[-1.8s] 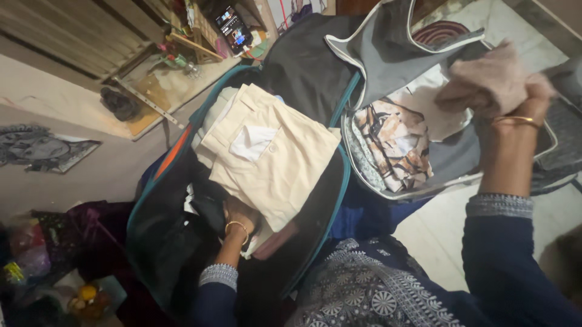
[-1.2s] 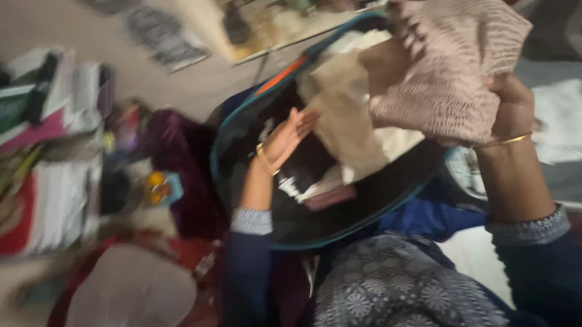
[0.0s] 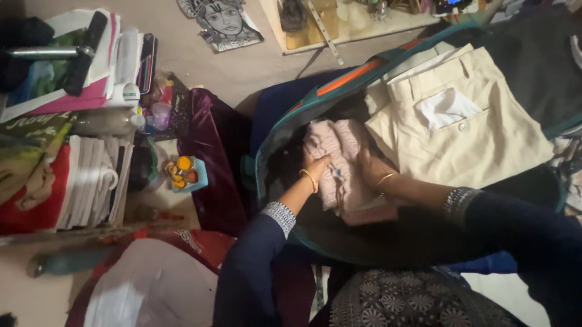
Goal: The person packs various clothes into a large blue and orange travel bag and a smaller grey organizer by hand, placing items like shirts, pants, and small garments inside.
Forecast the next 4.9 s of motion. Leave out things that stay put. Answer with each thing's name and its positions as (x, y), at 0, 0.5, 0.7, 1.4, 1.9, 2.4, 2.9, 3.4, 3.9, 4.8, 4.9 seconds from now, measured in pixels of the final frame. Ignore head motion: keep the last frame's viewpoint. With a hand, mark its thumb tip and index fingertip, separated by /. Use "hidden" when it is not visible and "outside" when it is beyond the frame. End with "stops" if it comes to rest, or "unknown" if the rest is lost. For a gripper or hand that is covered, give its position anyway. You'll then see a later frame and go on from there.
dusty pink knit top: (344, 168) (341, 154) (341, 152) (309, 121) stops
white top: outside outside outside outside outside outside outside outside outside (358, 160) (360, 163)
left hand: (332, 157)/(320, 147) (332, 155)/(304, 124) (347, 176)/(335, 123) (340, 168)/(340, 138) (373, 180)/(362, 147) (358, 166)/(350, 158) (364, 166)/(359, 142) (358, 165)/(347, 142) (370, 127)/(372, 108) (300, 156)/(331, 140) (305, 155)/(344, 144)
right hand: (364, 162)/(364, 139) (356, 164)/(349, 141) (344, 157)/(342, 134) (350, 154)/(347, 141) outside outside outside outside outside (414, 158)/(399, 134) (412, 163)/(400, 136)

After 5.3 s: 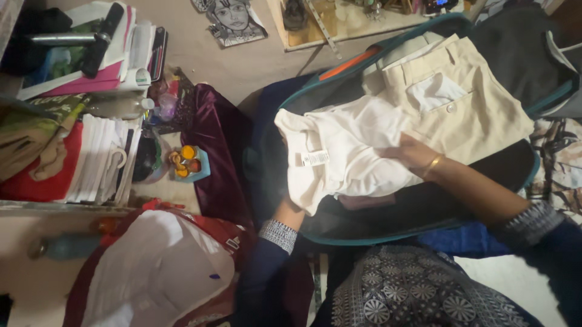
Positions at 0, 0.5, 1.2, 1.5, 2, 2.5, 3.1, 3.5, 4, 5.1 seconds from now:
white top: (346, 150) (329, 148) (327, 150) (335, 149) (343, 152) (344, 152) (338, 153) (337, 153) (340, 150) (330, 150)
left hand: (296, 138)/(324, 130) (267, 132)/(291, 127) (290, 153)/(290, 142) (292, 151)/(295, 156) (300, 157)/(299, 149) (326, 189)/(301, 146) (316, 180)/(294, 161) (322, 182)/(297, 161) (318, 173)/(300, 151) (300, 152)/(298, 144)
right hand: (378, 151)/(371, 140) (364, 139)/(370, 122) (348, 152)/(345, 137) (381, 127)/(380, 118) (385, 131)/(383, 123) (383, 131)/(382, 124) (384, 133)/(383, 128) (385, 134)/(384, 127) (386, 137)/(383, 128) (363, 168)/(360, 145)

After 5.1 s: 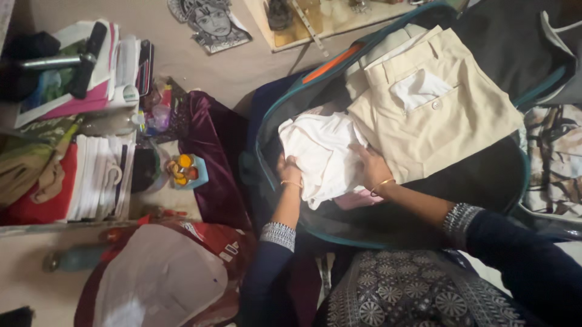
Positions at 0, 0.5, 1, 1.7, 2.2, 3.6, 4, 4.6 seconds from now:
white top: (323, 154) (326, 146) (314, 136) (326, 136) stops
brown and cream patterned garment: (553, 159) (553, 159) (553, 159) (553, 159) (553, 159) (572, 151) outside (311, 140)
left hand: (294, 157)/(292, 148) (308, 148)/(281, 141) (337, 176)/(326, 123) (334, 167)/(322, 117) (348, 164)/(327, 119) (344, 159)/(333, 135) (299, 121)/(309, 120) (275, 129)/(286, 122)
right hand: (357, 170)/(353, 147) (365, 170)/(354, 143) (326, 147)/(330, 122) (335, 181)/(325, 159) outside outside (580, 80)/(574, 81) (323, 116)/(324, 115)

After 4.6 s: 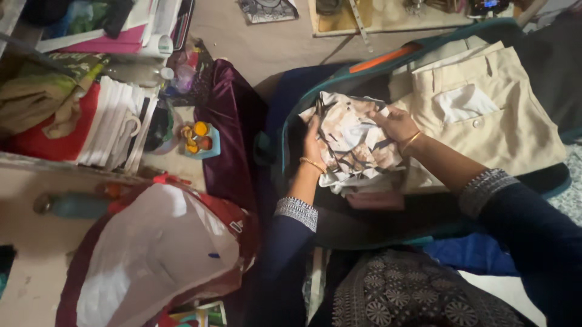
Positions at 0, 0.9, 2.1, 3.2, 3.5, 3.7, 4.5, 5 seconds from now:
brown and cream patterned garment: (353, 138) (348, 144) (312, 130) stops
pale green floral garment: outside outside (572, 187) outside (484, 131) (368, 140) (342, 148) (345, 148)
left hand: (319, 119)/(329, 114) (387, 150)/(381, 123) (389, 142)/(375, 113) (375, 118)/(355, 101) (340, 116)/(349, 116) (319, 125)/(332, 125) (358, 133)/(349, 112) (356, 131)/(348, 112)
right hand: (372, 116)/(371, 116) outside (566, 204)/outside outside (507, 134)/(501, 124) (388, 128)/(381, 115) (353, 147)/(362, 123) (355, 155)/(353, 146)

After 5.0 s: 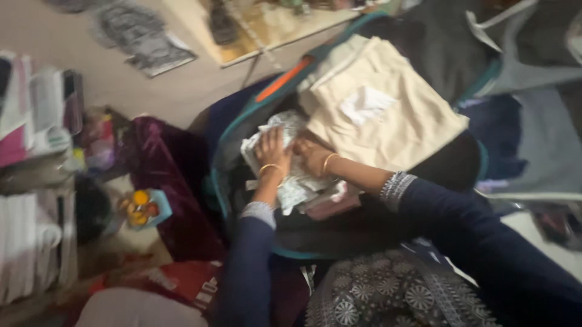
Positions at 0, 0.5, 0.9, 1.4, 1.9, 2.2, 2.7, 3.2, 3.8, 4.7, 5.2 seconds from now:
navy blue garment: (496, 136) (496, 136) (496, 136) (494, 132) (543, 157) (371, 135) (292, 151) (298, 151) (298, 151) (298, 151) hidden
lavender top with brooch: hidden (504, 133) (504, 133) (504, 133) (504, 133) (504, 133) (504, 133) (504, 133) (482, 146) (387, 150) (309, 153)
left hand: (293, 142)/(280, 126) (320, 152)/(302, 132) (317, 153)/(296, 134) (314, 155)/(296, 134) (288, 142)/(279, 132) (260, 143)/(269, 139) (280, 151)/(282, 148) (331, 155)/(310, 131) (329, 161)/(309, 138) (298, 154)/(284, 142) (267, 165)/(250, 143)
right hand: (301, 165)/(297, 156) (534, 123)/(540, 112) (446, 144)/(475, 126) (453, 139)/(467, 122) (561, 121)/(556, 98) (416, 116)/(404, 96) (305, 199)/(299, 173) (546, 154)/(564, 142) (497, 137)/(520, 132) unknown

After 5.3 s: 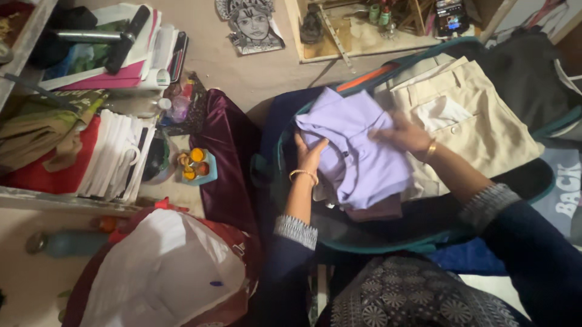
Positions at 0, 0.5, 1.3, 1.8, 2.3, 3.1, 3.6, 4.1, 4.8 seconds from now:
lavender top with brooch: (355, 150) (365, 164) (347, 160) stops
light blue lettered T-shirt: (559, 186) (559, 186) (537, 199) (557, 188) (482, 174) (353, 149) (354, 161) (358, 160) (353, 158)
left hand: (330, 142)/(309, 126) (350, 138)/(332, 114) (376, 188)/(368, 130) (374, 180)/(364, 130) (343, 146)/(341, 140) (310, 137)/(319, 140) (326, 144)/(326, 140) (338, 142)/(320, 125) (383, 156)/(368, 129)
right hand: (377, 134)/(379, 119) (457, 172)/(456, 158) (540, 204)/(570, 208) (563, 197)/(570, 197) unknown

